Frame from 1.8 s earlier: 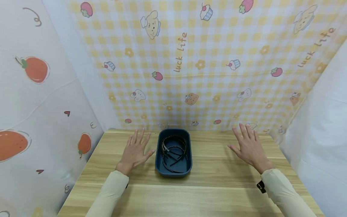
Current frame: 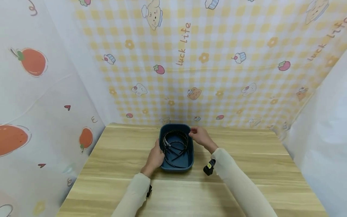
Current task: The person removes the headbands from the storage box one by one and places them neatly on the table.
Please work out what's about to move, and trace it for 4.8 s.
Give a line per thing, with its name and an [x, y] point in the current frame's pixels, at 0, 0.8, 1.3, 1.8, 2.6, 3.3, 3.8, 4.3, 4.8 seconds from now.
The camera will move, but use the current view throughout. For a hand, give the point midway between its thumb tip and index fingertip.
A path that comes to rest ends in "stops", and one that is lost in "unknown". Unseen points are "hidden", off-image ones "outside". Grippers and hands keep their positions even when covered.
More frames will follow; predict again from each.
black ridged headband: hidden hidden hidden [175, 130] [175, 129] [178, 123] [188, 123] [196, 122] [202, 123]
right hand: [187, 132] [178, 134] [179, 132] [181, 134] [182, 136] [189, 130] [198, 129] [206, 129] [213, 130]

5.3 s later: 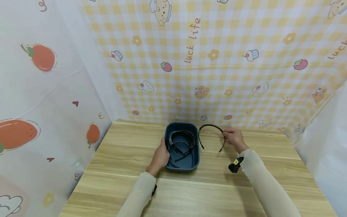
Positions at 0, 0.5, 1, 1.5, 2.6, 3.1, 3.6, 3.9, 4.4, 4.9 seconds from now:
right hand: [222, 133] [221, 136] [220, 138] [220, 134] [189, 132] [181, 137] [182, 135] [184, 134] [187, 133] [184, 135]

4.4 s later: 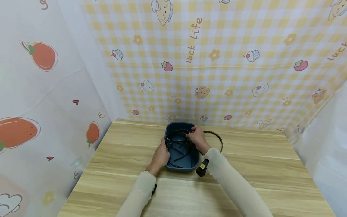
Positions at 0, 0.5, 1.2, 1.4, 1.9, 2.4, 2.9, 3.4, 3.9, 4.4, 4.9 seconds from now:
thin black headband: [179, 130] [178, 130] [180, 129] [182, 126] [186, 118] [199, 117] [212, 121] [222, 125] [230, 129] [236, 131] [236, 133]
right hand: [187, 132] [184, 135] [188, 134] [190, 132] [195, 127] [209, 125] [223, 128] [232, 132] [239, 135] [246, 139] [245, 141]

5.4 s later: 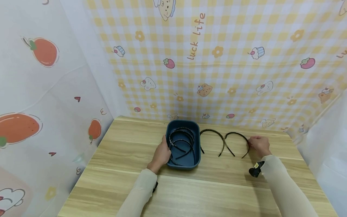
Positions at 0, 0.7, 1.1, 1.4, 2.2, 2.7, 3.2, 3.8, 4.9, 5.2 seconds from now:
black headband with gold accents: [181, 140] [181, 140] [181, 140] [181, 140] [180, 141] [179, 141] [180, 138] [186, 129] [200, 119] [209, 120]
right hand: [249, 140] [229, 133] [206, 131] [194, 132] [181, 142] [181, 145] [183, 142] [191, 134] [210, 127] [218, 127]

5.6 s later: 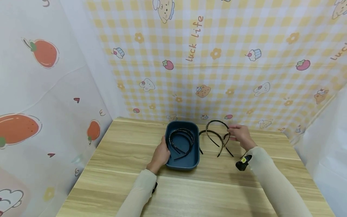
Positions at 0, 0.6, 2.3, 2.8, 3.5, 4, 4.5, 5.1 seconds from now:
black headband with gold accents: [217, 121] [233, 123] [259, 134] stops
right hand: [227, 129] [243, 132] [271, 146] unknown

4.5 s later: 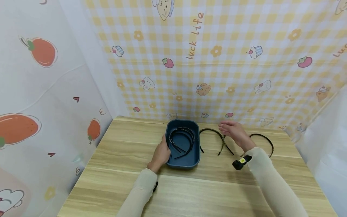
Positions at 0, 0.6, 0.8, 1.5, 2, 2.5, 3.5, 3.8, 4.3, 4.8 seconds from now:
black toothed headband: [182, 127] [182, 127] [182, 127] [180, 128] [179, 123] [180, 125] [180, 111] [181, 105] [184, 103] [192, 113]
right hand: [220, 124] [195, 129] [191, 131] [185, 131] [182, 130] [185, 134] [189, 125] [190, 122] [194, 121] [203, 126]

